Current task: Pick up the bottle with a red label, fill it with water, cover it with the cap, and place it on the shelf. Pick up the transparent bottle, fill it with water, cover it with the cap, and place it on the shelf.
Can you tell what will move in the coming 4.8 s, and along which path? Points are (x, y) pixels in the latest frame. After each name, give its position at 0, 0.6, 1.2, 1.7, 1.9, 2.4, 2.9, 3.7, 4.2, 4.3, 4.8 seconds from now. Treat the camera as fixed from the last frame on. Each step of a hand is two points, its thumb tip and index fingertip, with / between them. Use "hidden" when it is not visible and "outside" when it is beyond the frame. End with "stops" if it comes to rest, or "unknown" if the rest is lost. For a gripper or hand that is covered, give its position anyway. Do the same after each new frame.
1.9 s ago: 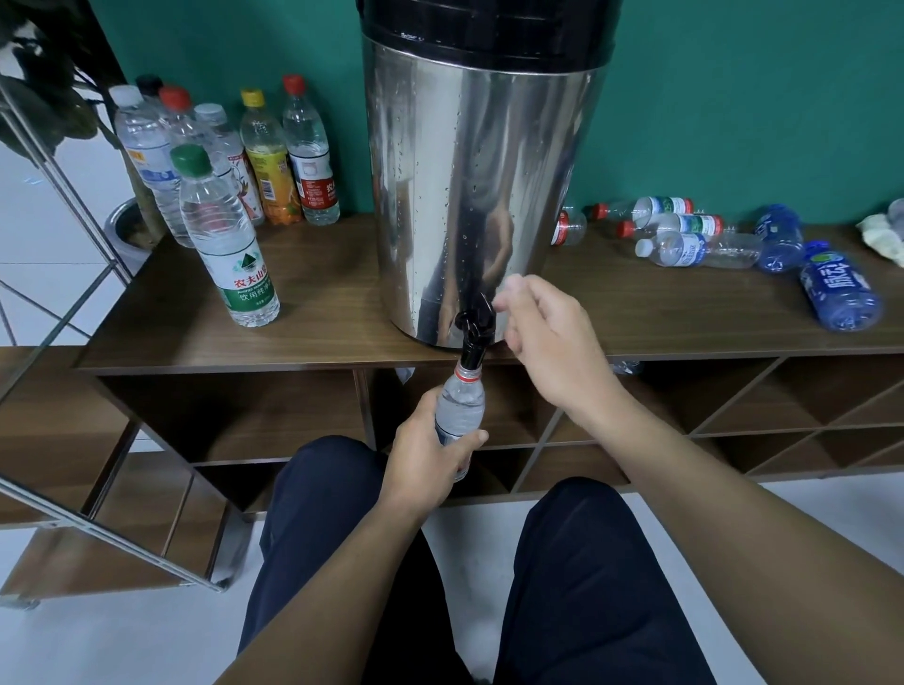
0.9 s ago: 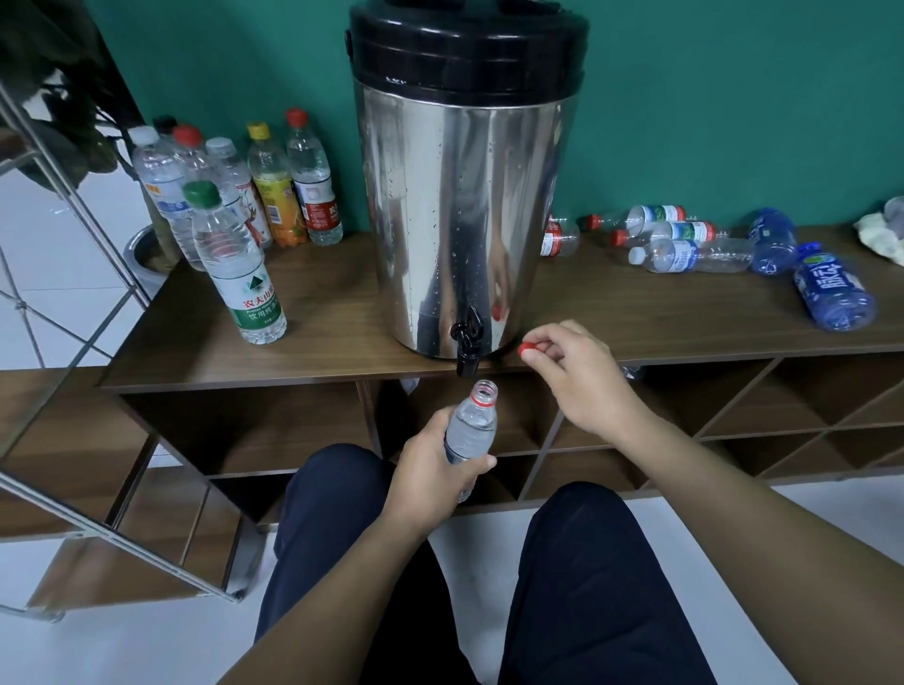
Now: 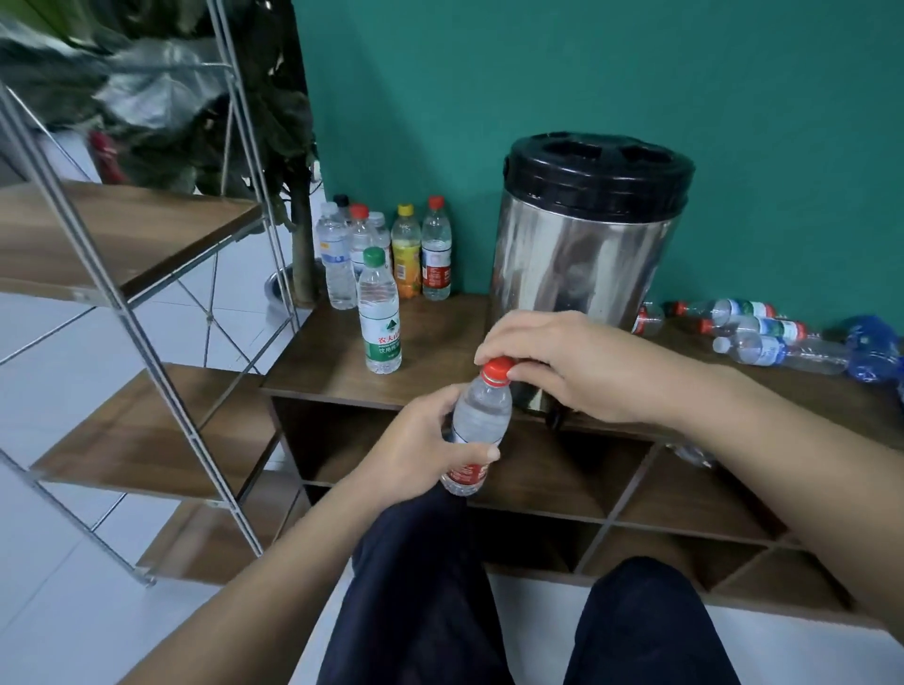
clear bottle with red label: (476, 429) (432, 346) (430, 336) (429, 337) (428, 336) (424, 324) (429, 291) (430, 267) stops
red bottle cap: (497, 370) (437, 279) (430, 271) (429, 273) (432, 274) (430, 270) (436, 241) (435, 219) (428, 215) stops
bottle with green cap and label: (379, 314) (379, 314) (379, 314) (379, 314) (379, 314) (380, 310) (396, 284) (399, 259) stops
left hand: (495, 450)/(490, 396) (456, 354)/(441, 317) (451, 345)/(437, 316) (451, 347)/(435, 317) (450, 348)/(432, 323) (390, 352)/(366, 318) (399, 311)/(388, 282) (400, 307)/(400, 298) (396, 300)/(400, 302) (417, 292)/(419, 298) (676, 329)/(677, 312)
right hand: (510, 369)/(481, 361) (422, 291)/(422, 265) (415, 276)/(446, 273) (415, 279)/(426, 277) (414, 279)/(424, 271) (412, 332)/(433, 316) (418, 310)/(439, 297) (423, 294)/(441, 287) (421, 279)/(414, 280) (434, 271)/(420, 274) (687, 322)/(683, 311)

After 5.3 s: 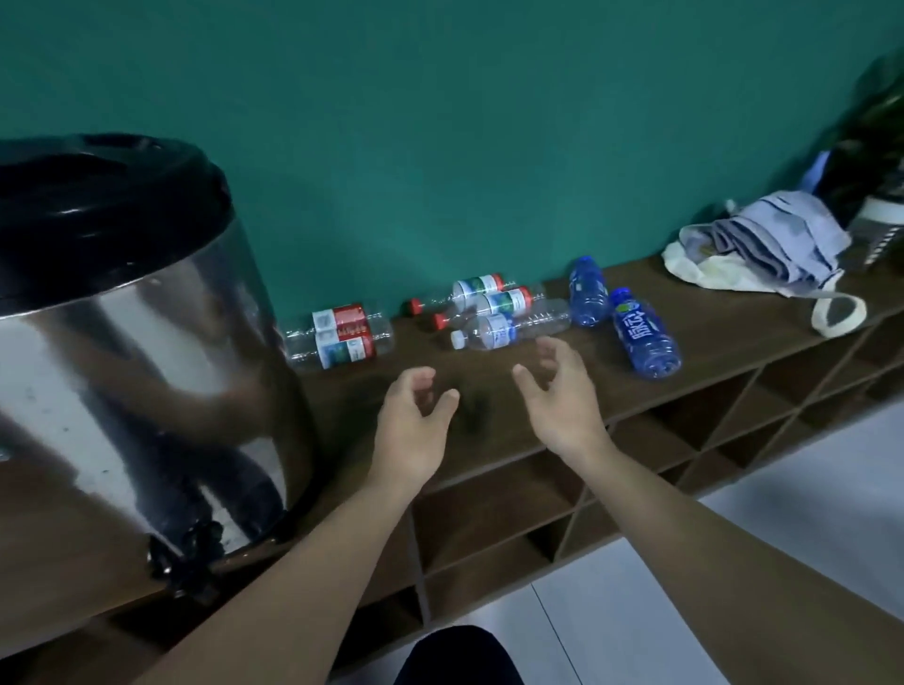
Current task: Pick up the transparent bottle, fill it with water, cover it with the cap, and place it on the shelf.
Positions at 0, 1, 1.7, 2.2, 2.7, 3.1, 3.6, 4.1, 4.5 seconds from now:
clear bottle with pale blue label: (514, 326) (496, 324) (305, 492) (197, 575) (197, 606) (211, 631) (282, 645) (285, 624) (266, 610)
white bottle cap: (458, 339) (440, 306) (241, 376) (93, 456) (177, 471) (186, 513) (343, 483) (343, 489) hidden
black dispenser tap lever: (202, 541) (202, 541) (202, 541) (202, 541) (202, 541) (202, 541) (202, 541) (202, 541) (147, 561)
left hand: (453, 392)/(437, 368) (470, 315)/(455, 301) (283, 490)/(248, 426) (165, 617)/(104, 506) (168, 630)/(142, 533) (194, 668)/(158, 572) outside/(251, 611) (272, 677)/(246, 619) (254, 658)/(222, 606)
right hand: (517, 365)/(533, 337) (527, 318)/(543, 311) (278, 393)/(272, 432) outside/(118, 521) (103, 491)/(124, 484) (158, 547)/(118, 542) (332, 491)/(334, 483) (332, 490)/(332, 479) (145, 532)/(164, 538)

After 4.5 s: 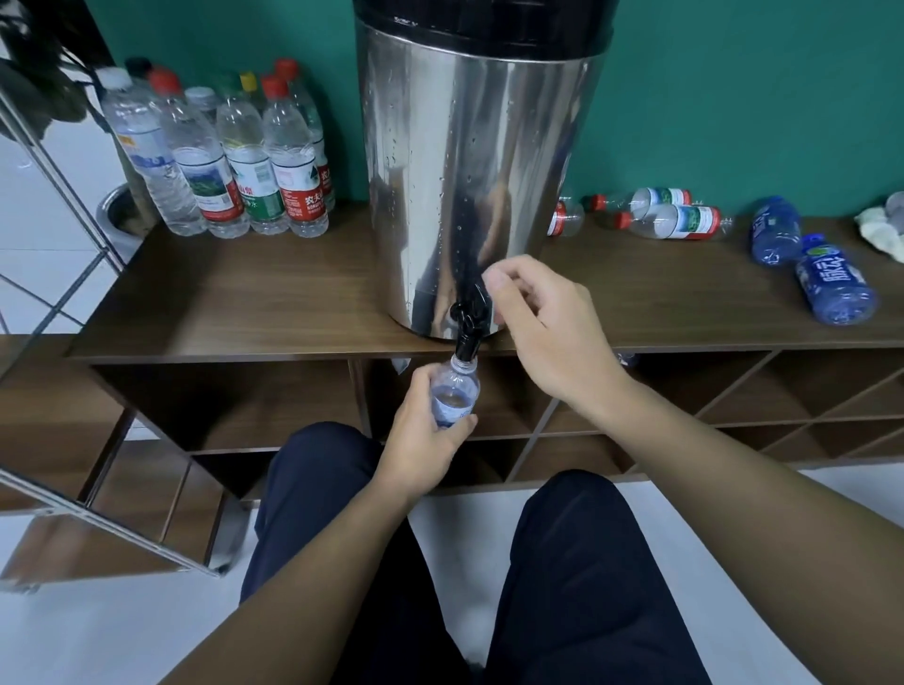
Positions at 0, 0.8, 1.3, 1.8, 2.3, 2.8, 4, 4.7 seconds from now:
black dispenser tap lever: (480, 299) (486, 316) (492, 319) stops
right hand: (495, 274)/(487, 289) (500, 290)/(481, 311) (486, 305)/(480, 327) stops

